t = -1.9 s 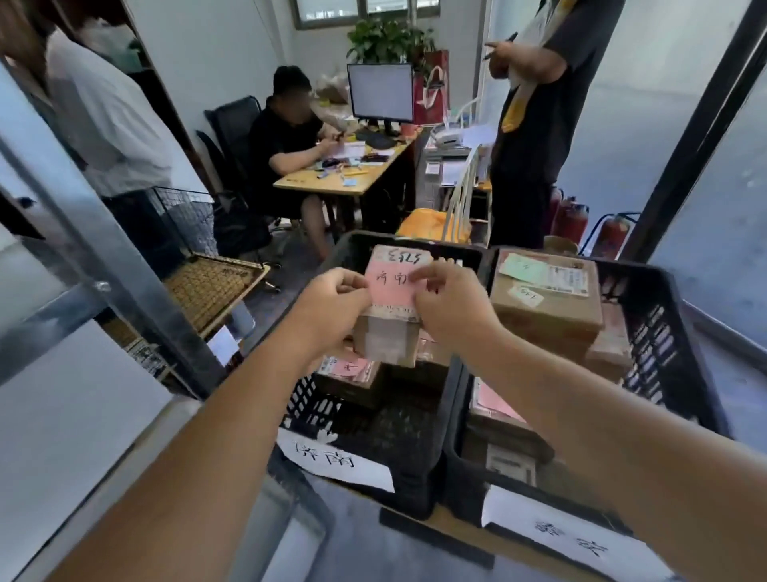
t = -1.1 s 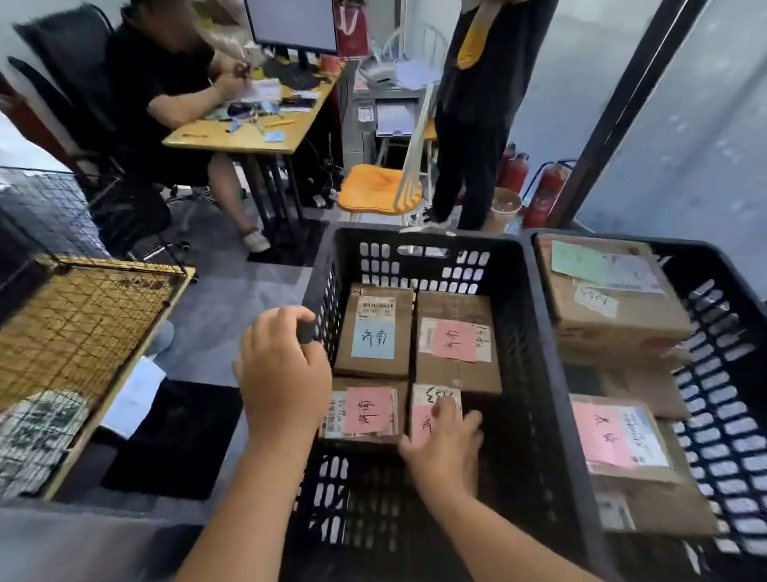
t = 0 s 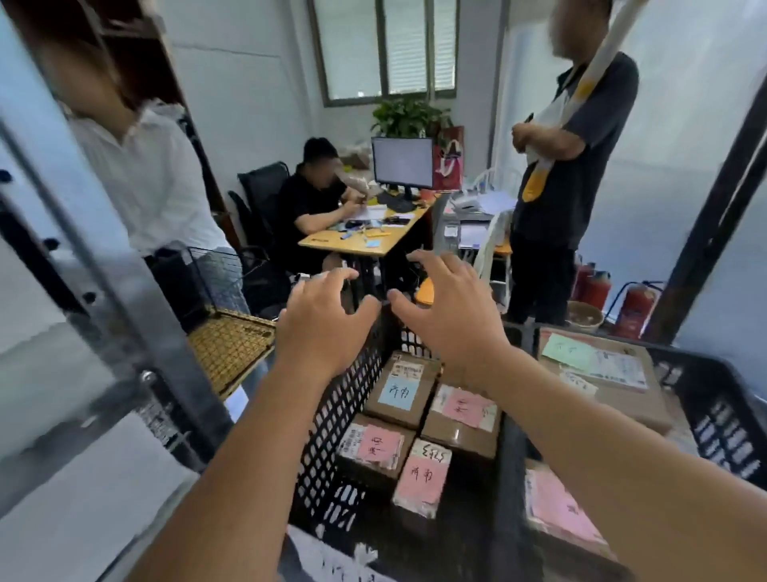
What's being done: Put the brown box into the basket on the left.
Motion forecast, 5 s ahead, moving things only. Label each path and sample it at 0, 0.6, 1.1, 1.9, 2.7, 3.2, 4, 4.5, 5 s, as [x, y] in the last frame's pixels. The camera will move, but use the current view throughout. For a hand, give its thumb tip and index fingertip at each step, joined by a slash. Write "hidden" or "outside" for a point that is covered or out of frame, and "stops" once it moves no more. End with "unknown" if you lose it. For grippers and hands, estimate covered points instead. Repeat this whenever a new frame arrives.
flat brown box with pink note marked 5082: hidden hidden hidden hidden hidden outside [378, 465] [332, 503] [350, 534]

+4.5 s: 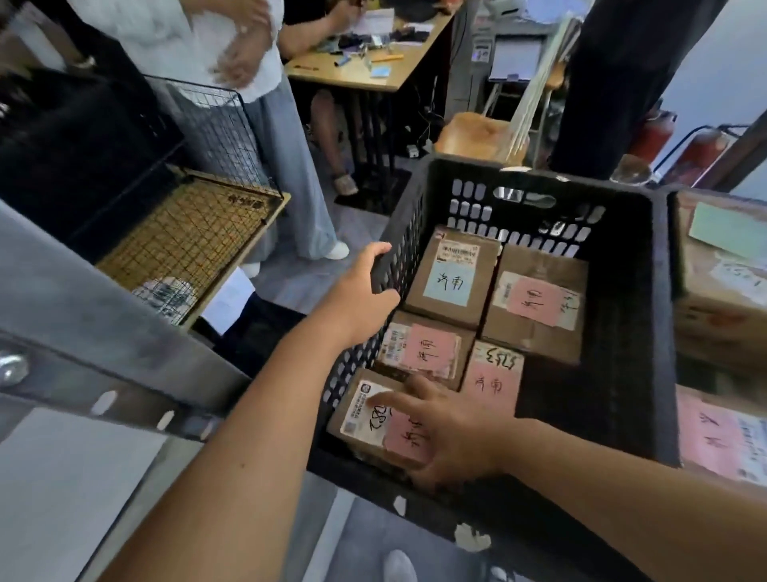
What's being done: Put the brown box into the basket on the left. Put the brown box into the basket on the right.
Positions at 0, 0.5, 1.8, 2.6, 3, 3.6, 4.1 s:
small brown box with pink note marked 5753: [493, 378] [493, 378] [543, 392] [540, 421] stops
flat brown box with pink note marked 5082: [389, 422] [404, 440] [404, 441] [400, 432] [401, 414] [420, 425] [420, 425]
left hand: [391, 288]/[391, 243] [388, 289]/[389, 243] [397, 300]/[398, 260] [396, 299]/[397, 264] [397, 299]/[397, 267] [412, 302]/[409, 262] [415, 362]/[379, 259]
right hand: [409, 474]/[368, 393] [408, 448]/[395, 408] [529, 446]/[484, 416] [412, 473]/[396, 405] [423, 454]/[425, 401] [482, 373]/[492, 330] [506, 361]/[485, 182]

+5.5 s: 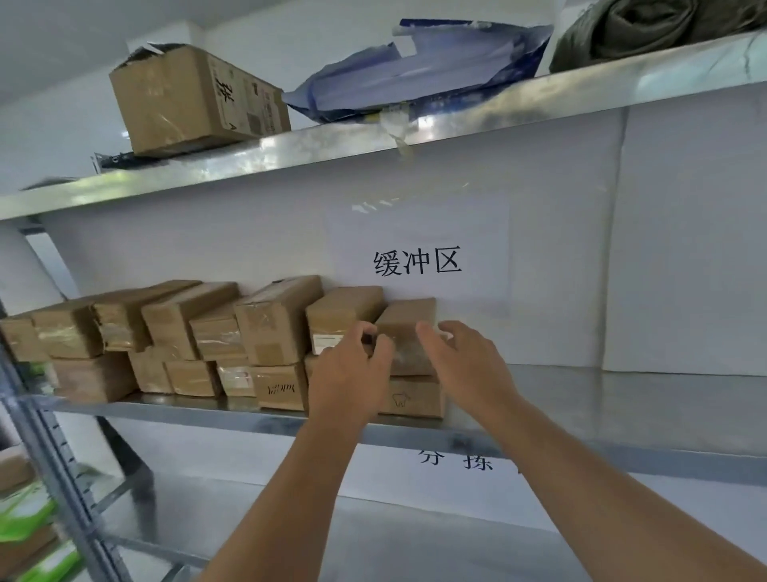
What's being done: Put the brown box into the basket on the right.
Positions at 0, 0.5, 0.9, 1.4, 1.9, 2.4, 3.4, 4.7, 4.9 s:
narrow brown box with pink note and bold handwriting: [405, 336] [444, 311] [699, 444] hidden hidden hidden hidden hidden hidden
left hand: [383, 333]/[383, 333] [432, 313]/[423, 296] [611, 378]/[660, 387] outside unknown
right hand: [419, 322]/[431, 327] [470, 316]/[456, 334] outside unknown

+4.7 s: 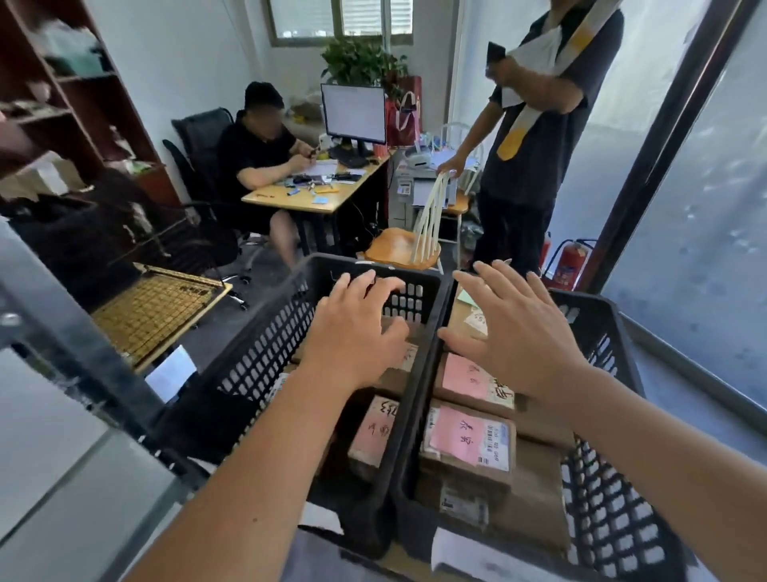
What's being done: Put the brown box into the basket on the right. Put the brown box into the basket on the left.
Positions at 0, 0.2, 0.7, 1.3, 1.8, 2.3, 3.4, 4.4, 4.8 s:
flat brown box with pink note and barcode label: hidden hidden hidden hidden hidden hidden [362, 397] [340, 413] [338, 414]
left hand: [400, 314]/[400, 279] [332, 331]/[324, 291] unknown
right hand: [440, 325]/[457, 267] [379, 346]/[392, 272] unknown

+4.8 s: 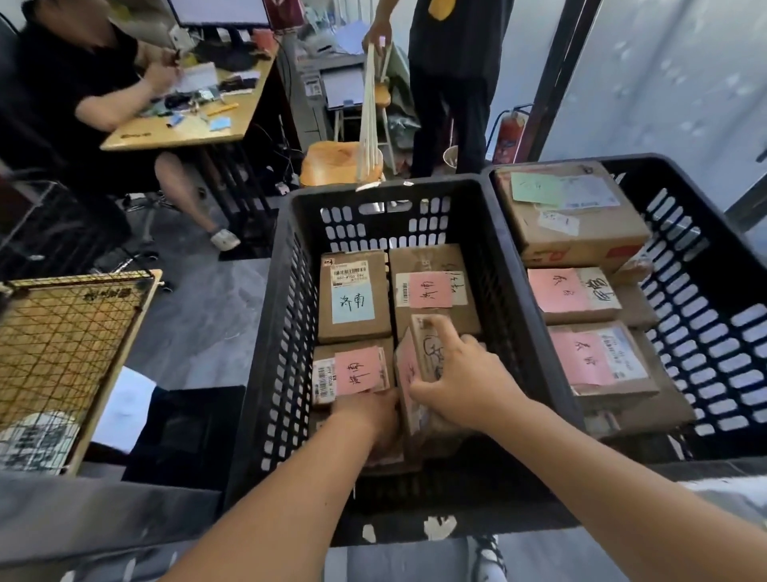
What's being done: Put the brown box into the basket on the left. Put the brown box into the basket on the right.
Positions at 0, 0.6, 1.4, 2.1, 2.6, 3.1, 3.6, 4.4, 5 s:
flat brown box with pink note and barcode label: [428, 382] [424, 364] [423, 363] [435, 362] [369, 303] [334, 272] [338, 273] [330, 275] [330, 275]
left hand: [386, 442]/[395, 388] [398, 459]/[395, 422] [411, 433]/[399, 428] [394, 449]/[390, 418] [330, 327]/[343, 338] [330, 302]/[305, 290] [344, 307]/[307, 276] [390, 450]/[266, 372] unknown
right hand: [410, 380]/[426, 315] [407, 374]/[421, 323] [403, 371]/[419, 328] [440, 358]/[439, 305] [393, 287]/[403, 272] [356, 279]/[357, 260] [359, 283]/[373, 261] [440, 409]/[394, 257] unknown

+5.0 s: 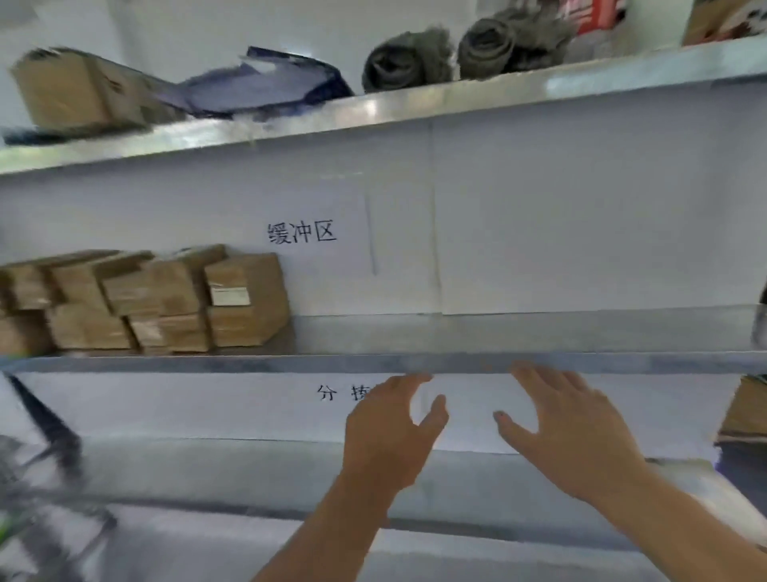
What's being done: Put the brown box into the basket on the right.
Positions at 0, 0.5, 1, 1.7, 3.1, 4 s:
chunky brown box with pink note and white end label: [244, 280] [244, 280] [252, 281] [378, 335] hidden hidden
left hand: [442, 392]/[430, 366] [193, 300]/[199, 285] [222, 257]/[221, 262] [325, 308]/[339, 319] unknown
right hand: [494, 403]/[507, 349] [216, 323]/[239, 293] [246, 248]/[254, 280] [406, 355]/[387, 351] unknown

